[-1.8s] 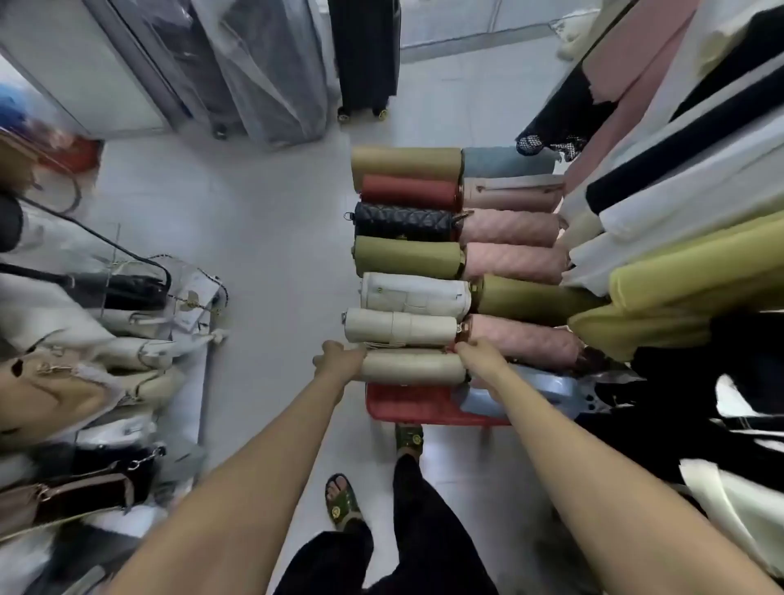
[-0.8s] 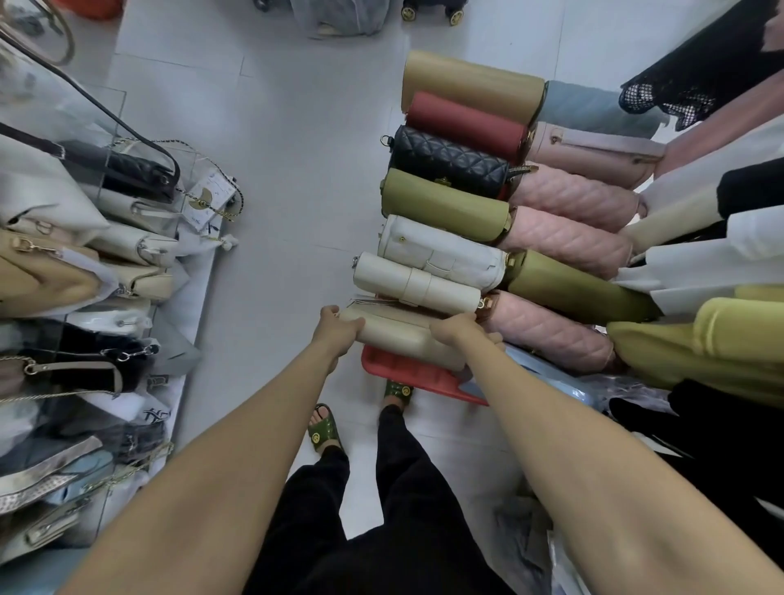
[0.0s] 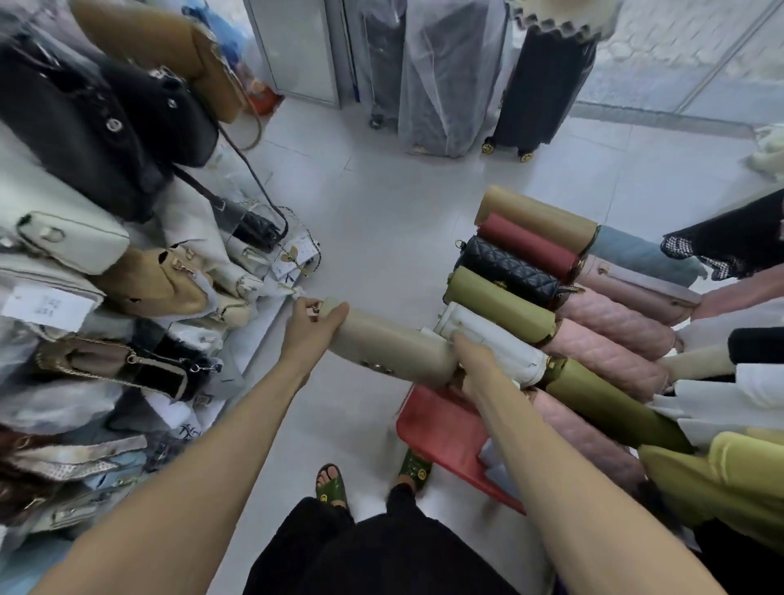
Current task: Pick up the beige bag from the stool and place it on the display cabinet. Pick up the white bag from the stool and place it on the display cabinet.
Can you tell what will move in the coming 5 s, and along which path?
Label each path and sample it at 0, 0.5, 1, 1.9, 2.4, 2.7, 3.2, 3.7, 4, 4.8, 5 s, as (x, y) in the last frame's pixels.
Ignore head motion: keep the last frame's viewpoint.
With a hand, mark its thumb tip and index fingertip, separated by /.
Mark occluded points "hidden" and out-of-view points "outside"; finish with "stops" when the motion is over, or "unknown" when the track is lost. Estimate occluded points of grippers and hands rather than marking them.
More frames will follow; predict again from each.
beige flap bag with metal clasp: (390, 347) (221, 154) hidden hidden hidden outside hidden hidden hidden hidden hidden
left hand: (345, 302)/(323, 303) (130, 75)/(107, 117) unknown
right hand: (449, 335)/(443, 344) (391, 104)/(367, 133) outside unknown

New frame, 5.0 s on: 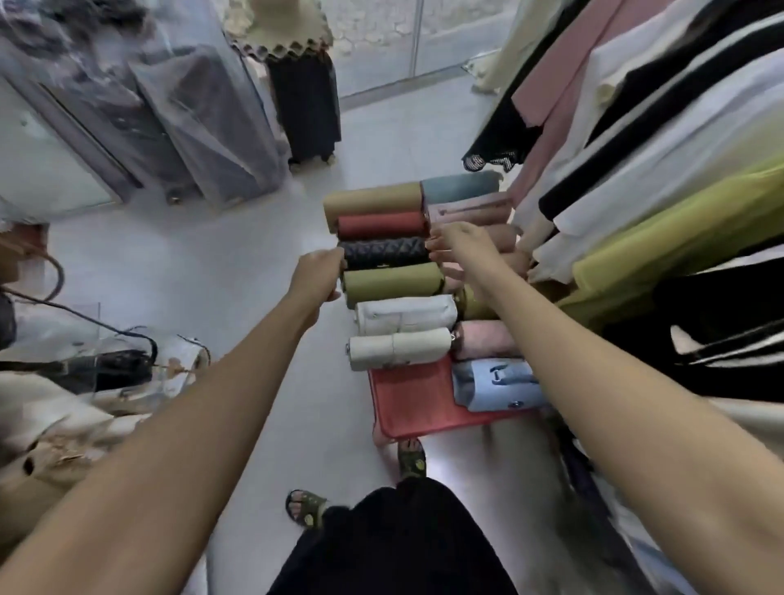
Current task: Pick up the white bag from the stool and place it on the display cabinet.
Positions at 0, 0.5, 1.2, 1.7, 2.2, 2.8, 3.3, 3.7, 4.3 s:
white flap bag with CD buckle: (399, 348) (408, 343) (386, 364) (383, 363) (312, 307) outside hidden hidden hidden
left hand: (338, 257)/(344, 266) (368, 332)/(343, 340) (348, 367)/(329, 366) (344, 358)/(329, 361) (238, 291)/(227, 315) unknown
right hand: (439, 232)/(428, 236) (446, 327)/(454, 334) (418, 353)/(437, 354) (422, 348)/(429, 354) (368, 256)/(367, 272) outside/(18, 45) unknown

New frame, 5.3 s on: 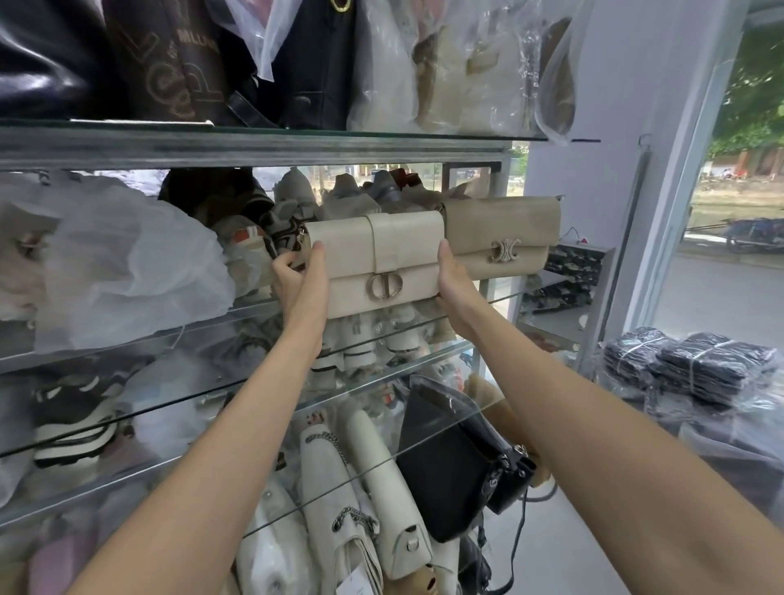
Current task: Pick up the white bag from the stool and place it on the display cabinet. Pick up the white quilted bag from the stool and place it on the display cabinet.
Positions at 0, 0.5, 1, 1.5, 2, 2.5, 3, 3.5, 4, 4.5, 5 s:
left hand: (319, 240)/(300, 251) (566, 358)/(575, 364) outside outside outside outside outside outside outside outside (763, 569)/outside
right hand: (444, 231)/(438, 261) (691, 381)/(666, 384) outside outside outside outside outside outside outside outside outside

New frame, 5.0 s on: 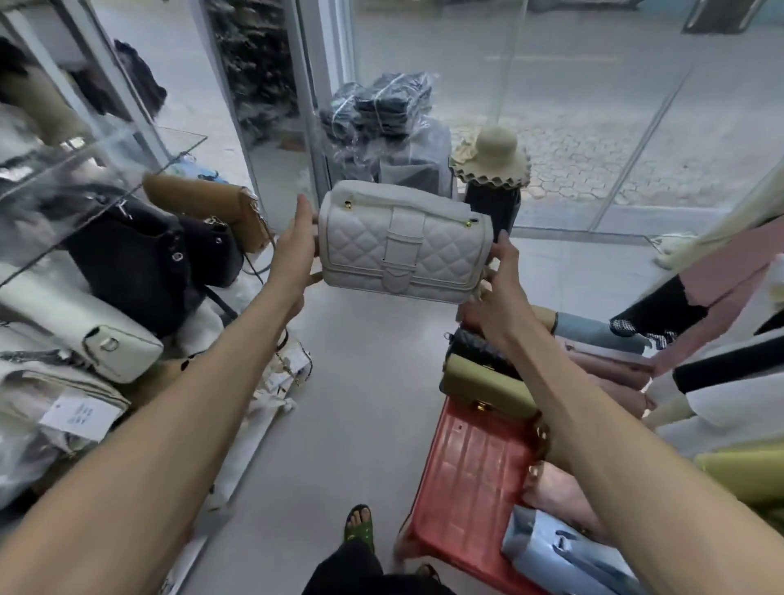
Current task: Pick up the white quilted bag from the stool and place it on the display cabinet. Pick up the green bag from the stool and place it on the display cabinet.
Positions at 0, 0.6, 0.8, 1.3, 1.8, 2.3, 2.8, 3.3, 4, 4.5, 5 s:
white quilted bag: (403, 243) (172, 83) outside hidden hidden hidden hidden hidden hidden hidden hidden
left hand: (303, 192)/(336, 220) outside/(45, 47) outside unknown
right hand: (498, 236)/(468, 243) (334, 77)/(295, 100) outside/(149, 16) outside unknown

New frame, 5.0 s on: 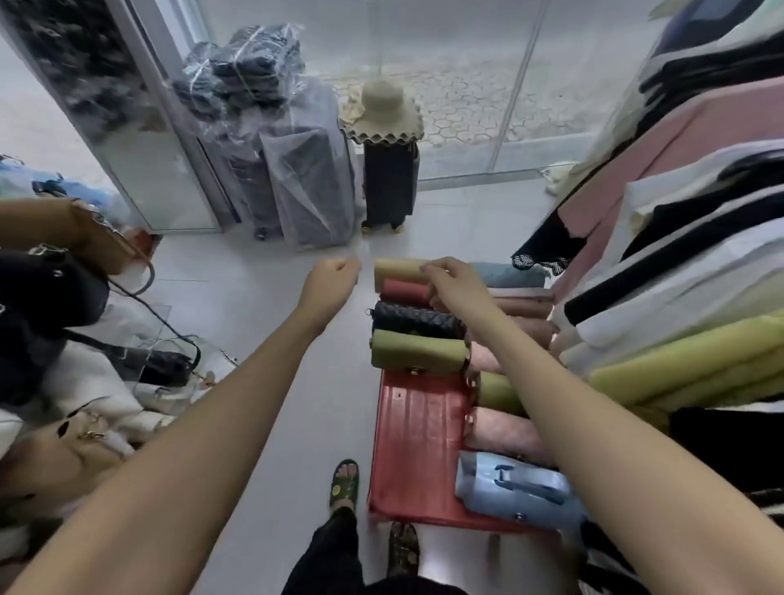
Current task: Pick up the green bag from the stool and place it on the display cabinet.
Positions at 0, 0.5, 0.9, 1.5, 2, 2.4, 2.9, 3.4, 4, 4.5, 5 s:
green bag with gold clasp: (419, 353) (411, 339) (415, 345) (417, 348) (402, 356) (403, 356) (402, 358) (395, 350) (364, 307) (305, 276) (43, 271)
left hand: (356, 263)/(348, 283) (377, 324)/(372, 328) (383, 334)/(375, 338) (378, 342)/(372, 344) (363, 342)/(356, 345) (366, 336)/(357, 341) (364, 336)/(358, 344) (352, 314)/(351, 332) (290, 273)/(296, 291) (208, 245)/(214, 253) outside
right hand: (432, 267)/(422, 271) (448, 330)/(445, 334) (449, 337)/(458, 337) (446, 341)/(462, 342) (433, 361)/(453, 361) (433, 361)/(453, 369) (426, 352)/(439, 367) (428, 346)/(431, 361) (427, 287)/(425, 296) (388, 232)/(389, 266) (200, 128)/(206, 190)

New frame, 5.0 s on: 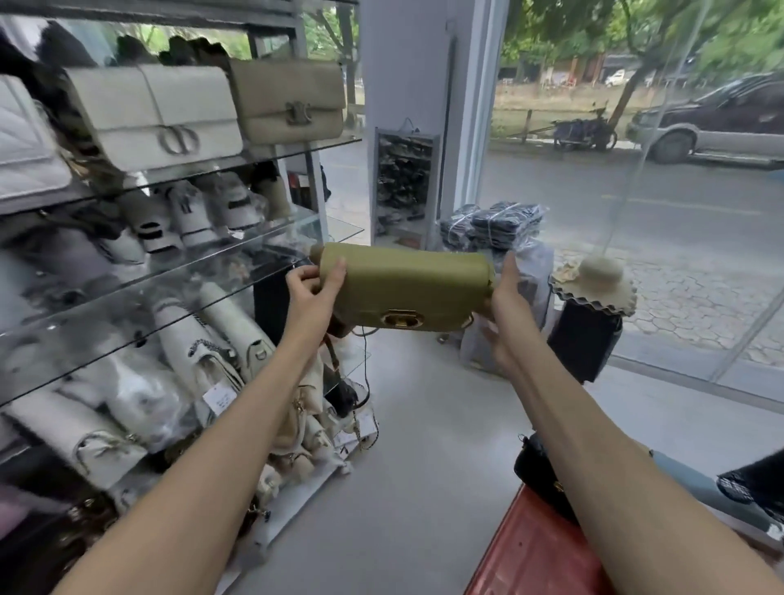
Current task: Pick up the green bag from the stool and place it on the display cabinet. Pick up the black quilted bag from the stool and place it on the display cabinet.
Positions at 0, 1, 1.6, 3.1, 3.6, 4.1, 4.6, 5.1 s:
green bag with gold clasp: (403, 288) outside outside outside hidden hidden hidden hidden
black quilted bag: (543, 476) (543, 476) (543, 476) (543, 476) (543, 476) (543, 476) (543, 476) (565, 479)
left hand: (341, 261)/(326, 268) outside unknown
right hand: (508, 251)/(480, 281) (99, 145)/(58, 170) outside outside (391, 217)/(390, 230) (629, 396)/(624, 408) (630, 471)/(617, 474) (614, 485)/(612, 504)

